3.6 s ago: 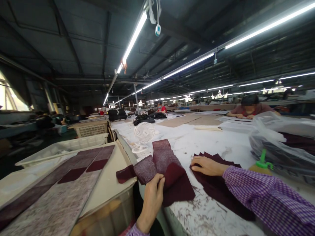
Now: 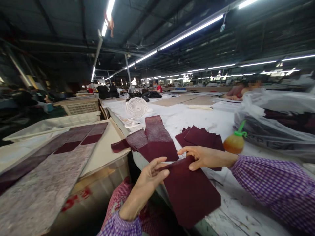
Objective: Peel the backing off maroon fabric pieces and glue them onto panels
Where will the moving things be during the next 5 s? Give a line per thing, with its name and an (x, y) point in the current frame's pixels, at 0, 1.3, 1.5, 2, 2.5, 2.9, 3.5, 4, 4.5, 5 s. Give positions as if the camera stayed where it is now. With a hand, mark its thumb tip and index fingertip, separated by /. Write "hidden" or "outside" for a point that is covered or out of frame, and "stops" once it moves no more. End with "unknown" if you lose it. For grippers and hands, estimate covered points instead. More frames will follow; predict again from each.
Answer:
maroon fabric piece: (190, 190) (189, 185) (189, 186) (190, 185) (189, 183) (190, 183) (189, 184) (188, 187) (190, 185) (189, 183)
left hand: (171, 170)/(170, 159) (180, 160)/(185, 164) (180, 161)/(185, 164) (179, 162)/(185, 165) (167, 163)/(171, 166) (167, 167)/(171, 167) (164, 165)/(166, 168) (158, 165)/(163, 166) (165, 174)/(167, 165) (164, 167)/(166, 165)
right hand: (189, 170)/(177, 156) (194, 157)/(192, 160) (193, 158)/(191, 159) (198, 159)/(191, 158) (192, 164)/(186, 167) (193, 163)/(179, 165) (190, 162)/(171, 163) (180, 163)/(162, 165) (186, 163)/(168, 164) (186, 160)/(183, 158)

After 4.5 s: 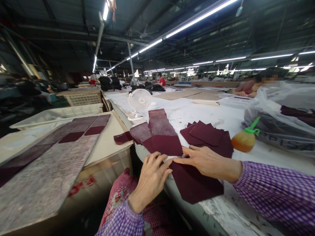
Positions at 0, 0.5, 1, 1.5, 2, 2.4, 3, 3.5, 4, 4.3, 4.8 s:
maroon fabric piece: (196, 181) (195, 179) (208, 135) (213, 134) stops
maroon fabric piece: hidden hidden hidden (158, 127) (176, 155) (194, 173) (202, 189) (202, 179) stops
left hand: (170, 169)/(173, 160) (169, 162)/(172, 159) (167, 150)/(169, 152) (148, 132)/(150, 135) (159, 153)/(162, 154) (194, 191)/(202, 189) (187, 160)/(188, 153) (189, 155)/(193, 155) (190, 155)/(196, 156) (189, 156)/(195, 155) (189, 156)/(194, 160)
right hand: (193, 159)/(173, 159) (193, 156)/(190, 153) (214, 127)/(211, 124) (171, 145)/(170, 142) (181, 134)/(177, 143) (196, 156)/(193, 152) (201, 165)/(190, 149) (203, 152)/(197, 148) (202, 152)/(198, 153) (201, 152)/(199, 154) (207, 151)/(199, 151)

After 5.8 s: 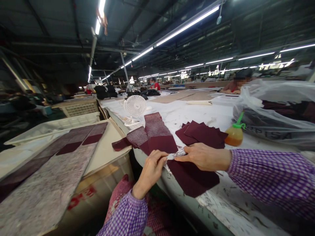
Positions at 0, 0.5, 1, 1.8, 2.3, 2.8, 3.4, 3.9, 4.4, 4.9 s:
maroon fabric piece: (193, 177) (193, 177) (189, 162) (201, 132) stops
maroon fabric piece: hidden hidden hidden (143, 132) (166, 145) (188, 175) (190, 171) stops
left hand: (167, 157)/(170, 157) (161, 158)/(164, 159) (168, 152)/(168, 152) (138, 138)/(139, 136) (160, 151)/(159, 153) (179, 154)/(182, 151) (178, 154)/(184, 154) (177, 154)/(183, 156) (177, 155)/(182, 156) (169, 157)/(173, 158)
right hand: (191, 158)/(175, 159) (184, 157)/(170, 158) (188, 145)/(188, 145) (166, 145)/(164, 141) (173, 132)/(169, 141) (189, 157)/(179, 144) (193, 147)/(190, 149) (190, 151)/(190, 153) (195, 149)/(185, 151) (195, 155)/(182, 156)

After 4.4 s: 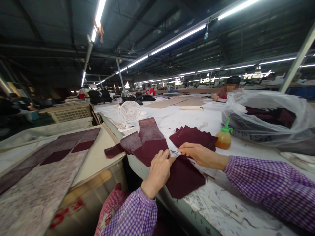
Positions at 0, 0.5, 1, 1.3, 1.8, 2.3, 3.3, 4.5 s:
maroon fabric piece: (185, 177) (182, 177) (182, 180) (182, 178) (182, 176) (181, 151) (193, 135) (193, 135)
maroon fabric piece: hidden hidden hidden hidden hidden (157, 149) hidden (182, 175)
left hand: (170, 160)/(176, 161) (162, 162)/(167, 164) (158, 164)/(161, 168) (150, 159)/(153, 158) (161, 154)/(161, 155) (149, 146)/(153, 147) unknown
right hand: (187, 153)/(178, 156) (187, 159)/(176, 161) (178, 162)/(162, 163) (174, 162)/(166, 160) (182, 146)/(182, 146) (184, 143)/(182, 142) (160, 147)/(160, 145) (185, 151)/(181, 151)

